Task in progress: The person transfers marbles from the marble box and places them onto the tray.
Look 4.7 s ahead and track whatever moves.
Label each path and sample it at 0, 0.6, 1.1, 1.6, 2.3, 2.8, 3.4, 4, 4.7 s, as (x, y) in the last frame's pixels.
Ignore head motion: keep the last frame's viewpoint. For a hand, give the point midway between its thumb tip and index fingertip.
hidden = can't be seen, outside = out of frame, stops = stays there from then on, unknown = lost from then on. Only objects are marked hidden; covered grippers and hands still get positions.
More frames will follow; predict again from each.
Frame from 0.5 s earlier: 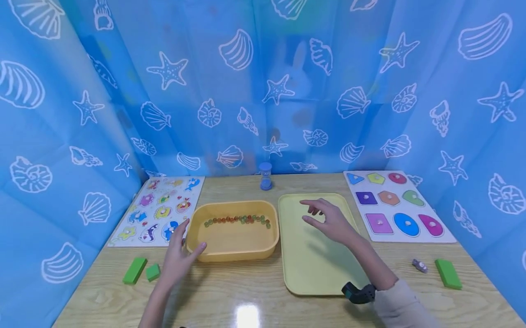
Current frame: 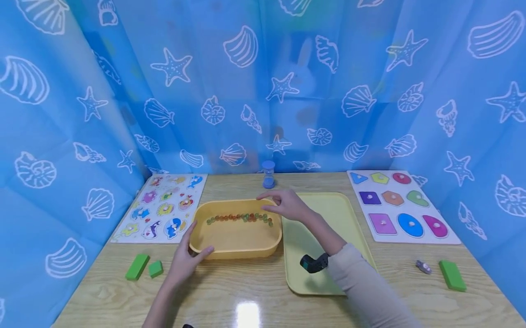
green glass marble: (209, 221) (209, 221) (208, 221) (207, 221) (316, 208) (313, 215) stops
green glass marble: (213, 220) (213, 220) (213, 220) (213, 220) (213, 220) (213, 220) (213, 220) (211, 219) (248, 192)
right hand: (263, 202) (214, 211) (213, 220) (213, 218) (316, 207) (303, 196) (221, 209) (217, 219) (254, 192)

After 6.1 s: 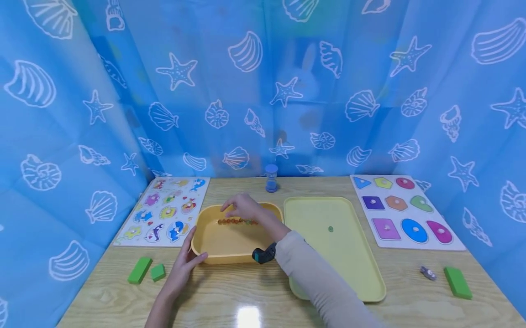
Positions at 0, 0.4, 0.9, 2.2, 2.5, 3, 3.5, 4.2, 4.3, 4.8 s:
red glass marble: hidden (228, 220) (228, 219) hidden hidden (318, 202) stops
orange-green glass marble: hidden hidden hidden (218, 221) (218, 221) (218, 221) (218, 221) (218, 221) (218, 221) (199, 230)
right hand: (230, 210) (233, 219) (233, 215) (310, 205) (287, 201) (257, 205) (249, 207) (221, 221) (217, 227) (216, 227)

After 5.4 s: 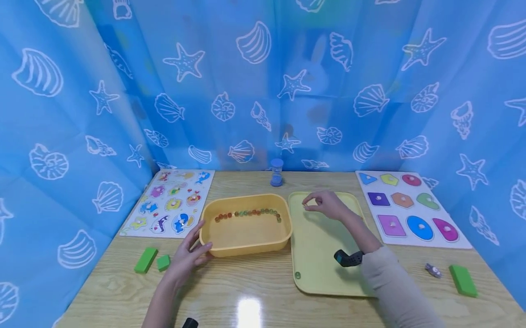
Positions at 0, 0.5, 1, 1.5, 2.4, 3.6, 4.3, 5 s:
orange-green glass marble: (305, 205) (298, 208) (292, 210) stops
red-orange glass marble: (217, 220) (217, 220) (217, 220) (218, 218) (317, 207) (293, 257) stops
red-orange glass marble: hidden hidden hidden hidden (224, 217) (224, 217) (216, 218) (261, 190)
right hand: (306, 204) (294, 195) (222, 210) (223, 218) (317, 204) (255, 194) (220, 217) (263, 190)

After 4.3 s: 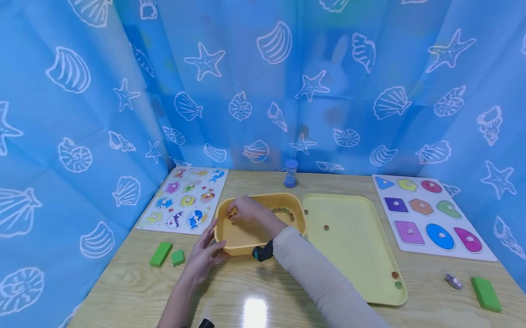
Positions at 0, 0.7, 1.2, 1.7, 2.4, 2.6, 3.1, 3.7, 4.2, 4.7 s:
red-orange glass marble: (230, 217) (276, 190) (334, 214) (306, 200) stops
red-orange glass marble: hidden (233, 222) (233, 222) (233, 222) (229, 229) (233, 221) (324, 204) (316, 237) (310, 265) (310, 265)
right hand: (234, 215) (278, 191) (334, 211) (271, 204) (232, 228) (238, 219) (322, 204) (288, 196) (234, 213) (235, 216)

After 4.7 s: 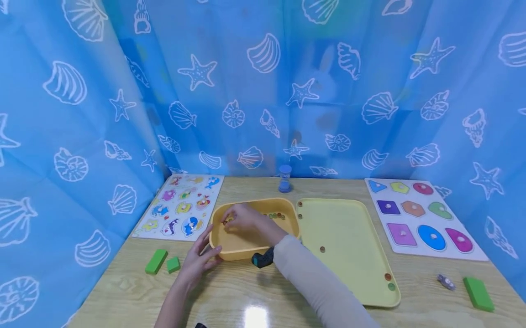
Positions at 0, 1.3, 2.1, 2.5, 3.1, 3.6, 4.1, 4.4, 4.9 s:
red-orange glass marble: (224, 223) hidden (312, 257) stops
amber-green glass marble: hidden (225, 224) (224, 223) (243, 203) (335, 218) (333, 234) stops
green glass marble: hidden hidden hidden (229, 221) (229, 221) (229, 221) (230, 220) (230, 220) (301, 209)
right hand: (230, 221) (272, 199) (229, 223) (249, 204) (334, 217) (268, 201) (234, 219) (235, 220) (300, 209)

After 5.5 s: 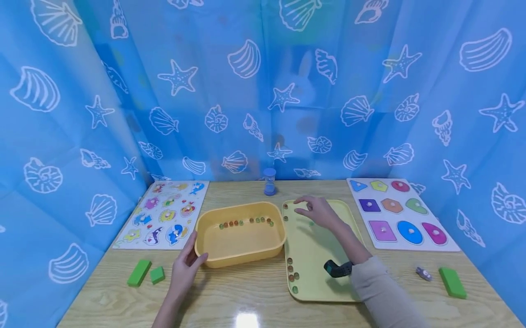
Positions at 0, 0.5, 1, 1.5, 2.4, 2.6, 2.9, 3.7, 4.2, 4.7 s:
green glass marble: (285, 224) (288, 247) (288, 247) (288, 247) (288, 247) (288, 247) (288, 247) (288, 247) (288, 247) hidden
green glass marble: (221, 226) (221, 226) (219, 224) (297, 210) (300, 287) stops
orange-green glass marble: (225, 225) (225, 225) (225, 225) (225, 225) (225, 225) (225, 225) (224, 223) (311, 218) (313, 220) (316, 221)
right hand: (296, 205) (227, 218) (224, 222) (298, 210) (240, 208) (230, 217) (229, 224) (311, 216) (279, 202) (235, 218)

